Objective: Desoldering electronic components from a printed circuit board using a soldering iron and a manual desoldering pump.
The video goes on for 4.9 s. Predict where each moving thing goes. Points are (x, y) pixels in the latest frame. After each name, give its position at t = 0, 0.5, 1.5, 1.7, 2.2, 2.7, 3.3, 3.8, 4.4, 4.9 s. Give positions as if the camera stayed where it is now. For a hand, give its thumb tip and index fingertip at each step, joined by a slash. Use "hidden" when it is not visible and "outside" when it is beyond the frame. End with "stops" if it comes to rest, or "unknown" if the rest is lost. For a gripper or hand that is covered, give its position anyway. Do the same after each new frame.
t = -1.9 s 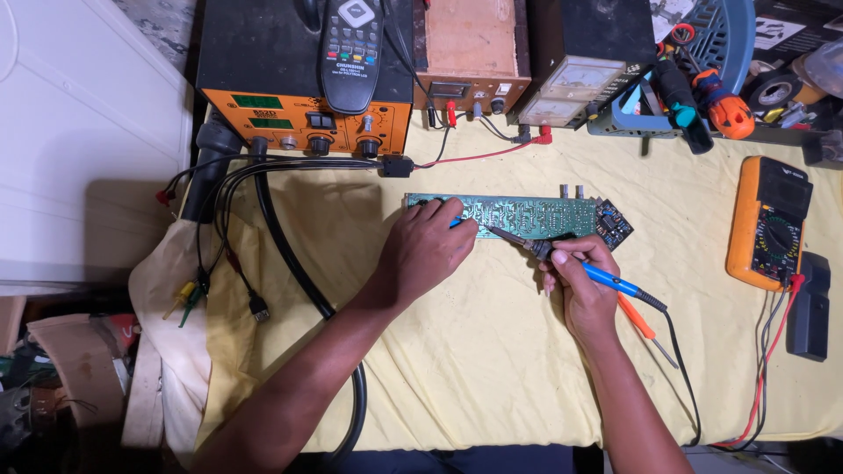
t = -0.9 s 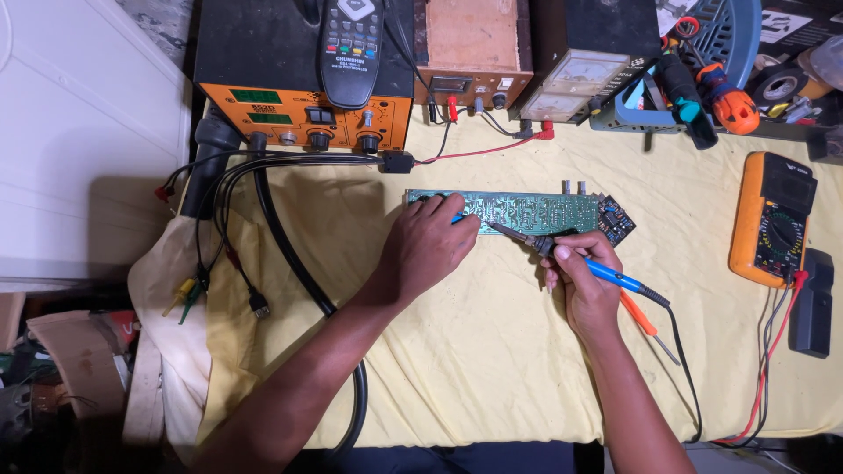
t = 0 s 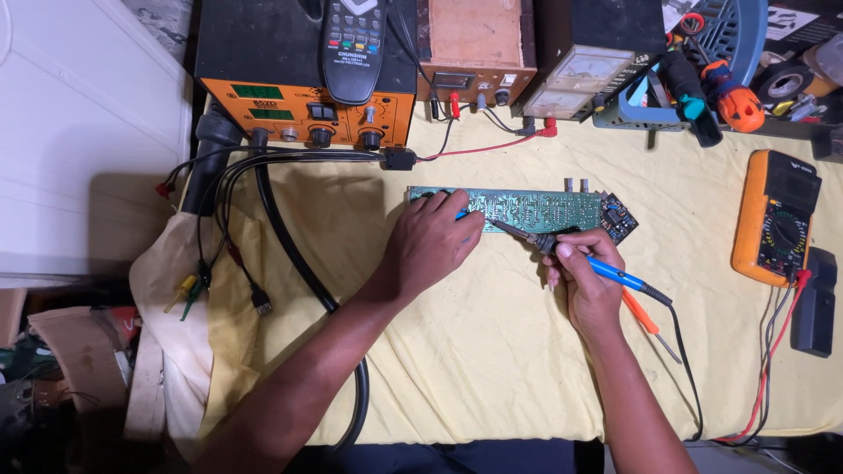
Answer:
blue-handled soldering iron: (580, 258) (579, 260) (580, 260) (591, 256) (592, 260) (589, 259) (589, 260) (590, 261) (592, 261) (650, 264)
blue solder wire spool: (461, 213) (438, 201) (439, 209) (438, 208) (453, 226) (455, 228) (458, 226) (460, 224) (406, 188) (364, 233)
left hand: (479, 217)/(473, 221) (457, 200)/(455, 181) (465, 203)/(464, 202) (470, 207)/(466, 203) (471, 220)/(461, 230) (472, 220)/(462, 233) (476, 221)/(466, 231) (479, 220)/(467, 229) (429, 199)/(418, 181) (371, 243)/(372, 208)
right hand: (562, 248)/(561, 239) (561, 247)/(561, 239) (562, 249)/(561, 240) (580, 247)/(578, 238) (580, 244)/(580, 240) (574, 244)/(574, 240) (572, 246)/(570, 241) (573, 246)/(572, 241) (575, 245)/(574, 241) (650, 244)/(640, 238)

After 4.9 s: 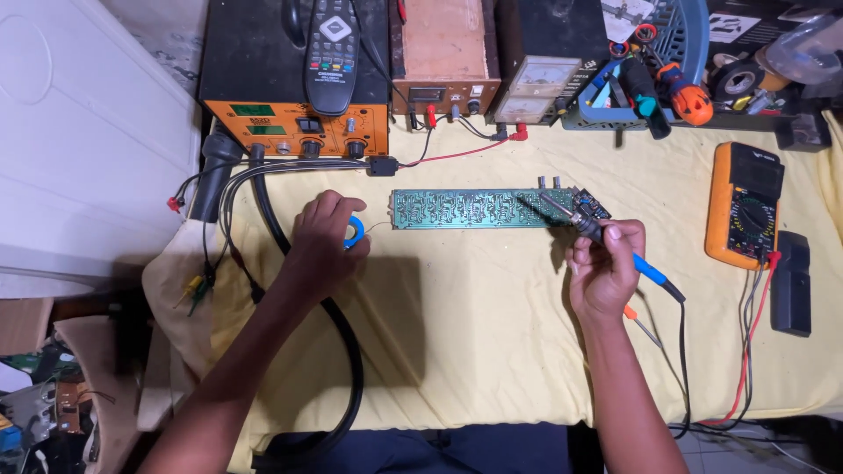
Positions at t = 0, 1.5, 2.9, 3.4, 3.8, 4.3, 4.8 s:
blue-handled soldering iron: (616, 248) (715, 262) (678, 255) (674, 254) (670, 251) stops
blue solder wire spool: (352, 232) (442, 51) stops
black and teal desoldering pump: (640, 93) (640, 93) (404, 209) (390, 207) (392, 217) (399, 228) (366, 250)
left hand: (359, 241)/(359, 209) (551, 203)/(561, 168) (378, 158)/(388, 141) (379, 175)/(381, 131) (369, 185)/(388, 145) (398, 221)/(405, 170) (344, 208)/(367, 216)
right hand: (614, 229)/(606, 225) (740, 254)/(725, 244) (687, 247)/(691, 236) (680, 245)/(684, 234) (676, 244)/(679, 232) (673, 242)/(676, 229) (671, 242)/(673, 228)

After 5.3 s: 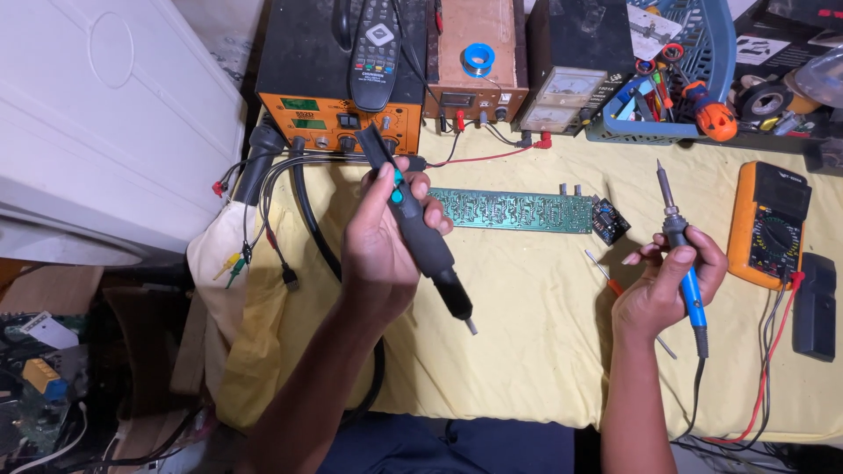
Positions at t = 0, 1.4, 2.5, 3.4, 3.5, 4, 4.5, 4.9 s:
blue-handled soldering iron: (682, 258) (672, 257) (671, 258) (583, 259) stops
black and teal desoldering pump: (415, 226) (419, 216) (403, 202) (430, 168) stops
left hand: (387, 169)/(405, 167) (409, 177)/(419, 164) (390, 173)/(384, 160) (452, 167)/(441, 150) (457, 167)/(446, 151) stops
right hand: (688, 248)/(692, 236) (677, 246)/(679, 236) (674, 246)/(676, 235) (566, 247)/(570, 242) (565, 246)/(570, 242) (563, 247)/(567, 244) (559, 249)/(564, 244) (556, 249)/(561, 244)

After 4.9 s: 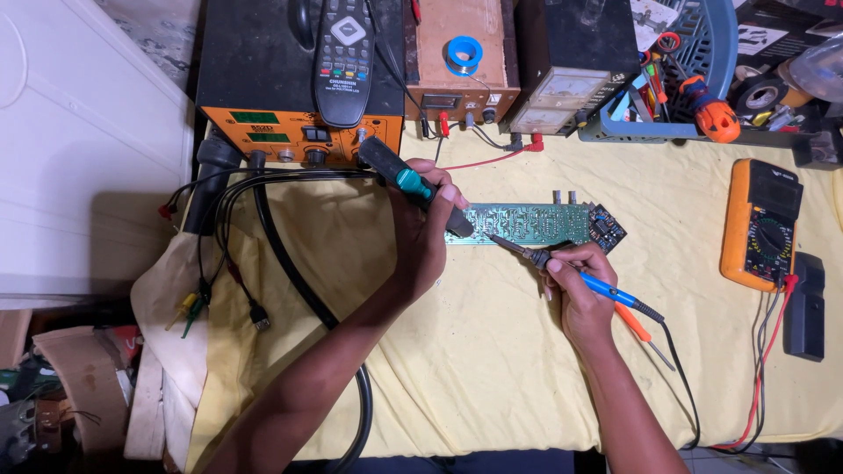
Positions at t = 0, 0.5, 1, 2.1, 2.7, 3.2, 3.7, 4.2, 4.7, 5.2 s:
blue-handled soldering iron: (576, 276) (576, 276) (576, 274) (574, 274) (575, 274) (577, 273) (595, 266) (594, 267) (584, 271) (571, 273)
black and teal desoldering pump: (418, 187) (416, 186) (416, 183) (432, 196) (434, 199) (458, 221) (312, 152) (271, 166) (353, 173) (432, 161)
left hand: (449, 188)/(432, 170) (445, 186)/(430, 168) (439, 187)/(427, 165) (453, 198)/(454, 183) (456, 202)/(463, 198) (482, 221)/(483, 213) (253, 159)/(374, 204) (200, 161)/(331, 240) (389, 201)/(418, 175) (469, 169)/(454, 158)
right hand: (551, 264)/(556, 258) (553, 263)/(557, 257) (553, 262)/(557, 257) (553, 262)/(557, 257) (553, 262)/(557, 257) (555, 260)/(559, 254) (586, 254)/(591, 255) (586, 255)/(591, 258) (568, 259)/(573, 260) (548, 262)/(552, 255)

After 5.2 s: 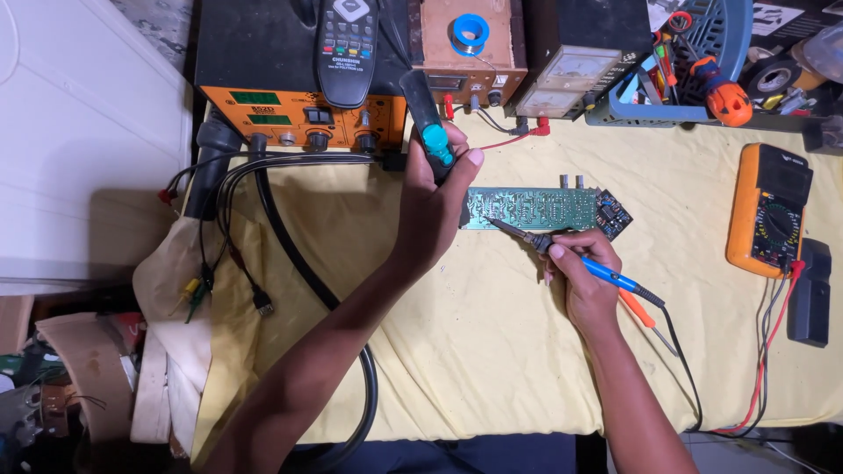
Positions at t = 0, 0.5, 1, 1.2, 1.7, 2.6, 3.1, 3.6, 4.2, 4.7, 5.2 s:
blue-handled soldering iron: (576, 259) (574, 260) (574, 260) (574, 260) (576, 260) (575, 261) (577, 261) (602, 252) stops
black and teal desoldering pump: (436, 145) (432, 144) (427, 139) (420, 135) (425, 158) (435, 168) (440, 169) (458, 140) (56, 190) (18, 169) outside
left hand: (475, 153)/(459, 141) (470, 153)/(454, 143) (453, 145)/(438, 130) (441, 141)/(425, 114) (443, 160)/(443, 144) (454, 173)/(452, 160) (460, 177)/(459, 164) (495, 178)/(479, 152) outside/(181, 133) unknown
right hand: (552, 249)/(557, 242) (552, 249)/(555, 241) (552, 248)/(555, 239) (552, 248)/(555, 240) (552, 248)/(554, 241) (552, 249)/(555, 241) (551, 249)/(555, 242) (594, 239)/(593, 232) (598, 235)/(603, 235) (603, 234)/(603, 228) (599, 237)/(604, 238)

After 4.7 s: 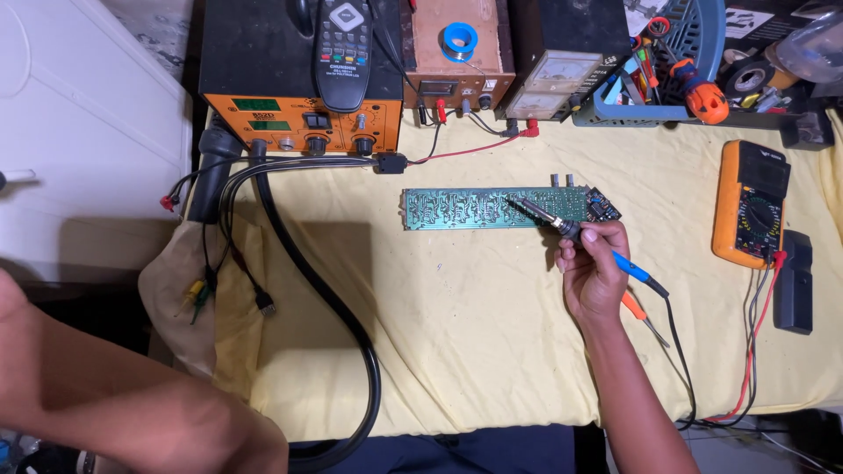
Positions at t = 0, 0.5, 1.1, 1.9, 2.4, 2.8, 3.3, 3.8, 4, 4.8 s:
blue-handled soldering iron: (593, 245) (591, 245) (592, 249) (581, 260) (582, 262) (581, 263) (577, 262) (577, 261) (578, 260) (583, 256)
black and teal desoldering pump: (27, 175) outside outside (404, 218) (411, 219) stops
right hand: (588, 232)/(588, 227) (584, 235)/(589, 236) (584, 237)/(588, 238) (565, 250)/(568, 243) (562, 255)/(564, 248) (560, 256)/(562, 248) (555, 254)/(556, 246) (556, 254)/(557, 246) (557, 250)/(557, 244) (569, 243)/(567, 241)

